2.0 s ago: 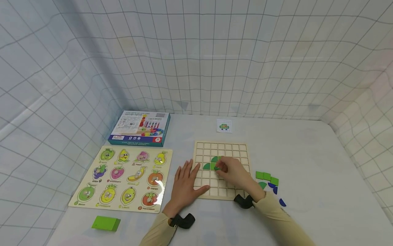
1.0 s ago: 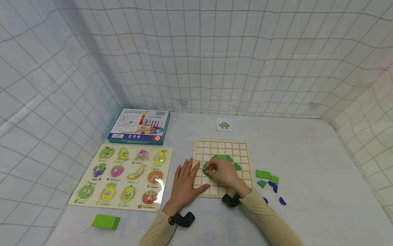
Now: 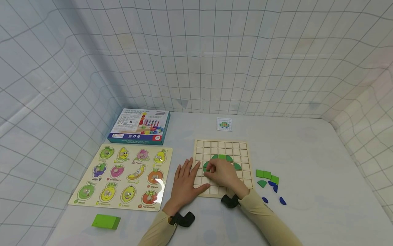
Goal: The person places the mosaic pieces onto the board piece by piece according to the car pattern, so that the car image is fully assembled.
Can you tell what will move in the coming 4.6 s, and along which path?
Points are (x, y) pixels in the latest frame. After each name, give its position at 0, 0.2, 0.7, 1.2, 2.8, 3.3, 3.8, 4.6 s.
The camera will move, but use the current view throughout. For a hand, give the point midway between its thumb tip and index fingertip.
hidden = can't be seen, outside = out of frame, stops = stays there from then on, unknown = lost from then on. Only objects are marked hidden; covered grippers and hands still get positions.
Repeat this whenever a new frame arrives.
light green square tile: (260, 174) (260, 174) (260, 174) hidden (260, 171) (259, 169) (258, 170) (251, 168)
right hand: (200, 173) (201, 173) (214, 175) (243, 169) (254, 173) (252, 171) (251, 172) (242, 169)

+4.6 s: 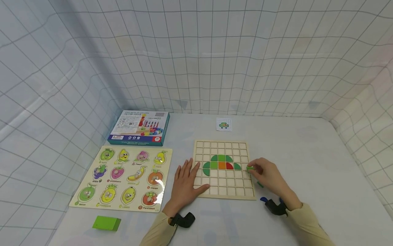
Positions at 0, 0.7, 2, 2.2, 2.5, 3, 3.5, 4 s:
light green square tile: (251, 168) (222, 174) (214, 173) stops
right hand: (242, 169) (215, 175) (209, 172) (209, 173) (211, 173) (229, 169) (258, 172) (262, 178)

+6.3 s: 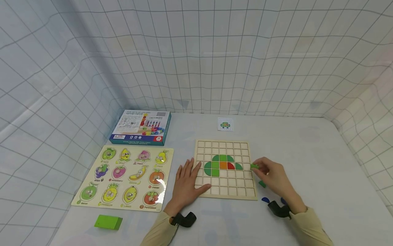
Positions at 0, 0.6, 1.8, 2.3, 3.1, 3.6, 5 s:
light green square tile: (255, 166) (232, 171) (223, 173) stops
right hand: (246, 168) (226, 173) (218, 172) (218, 171) (223, 173) (244, 171) (261, 178)

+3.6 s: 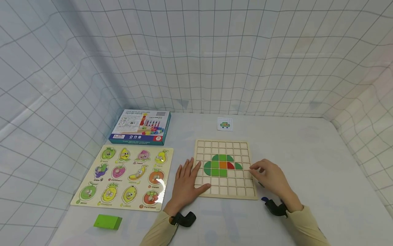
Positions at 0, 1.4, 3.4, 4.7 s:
light green square tile: hidden (272, 178) (271, 180) (242, 172)
right hand: (244, 171) (261, 178) (261, 181) (235, 173)

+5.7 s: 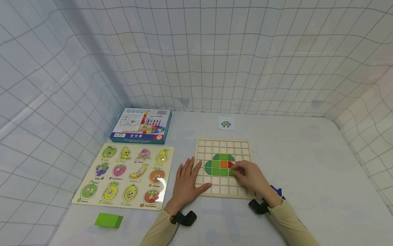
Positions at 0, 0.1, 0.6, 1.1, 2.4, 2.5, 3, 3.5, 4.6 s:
right hand: (226, 172) (226, 172) (227, 172) (230, 173) (257, 183) stops

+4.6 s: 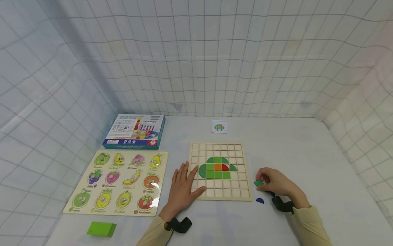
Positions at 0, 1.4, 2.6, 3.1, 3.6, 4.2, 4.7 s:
green quarter-circle tile: (259, 183) (250, 170) (234, 175) stops
right hand: (251, 185) (244, 171) (228, 173) (229, 174) (230, 177) (248, 174) (258, 183)

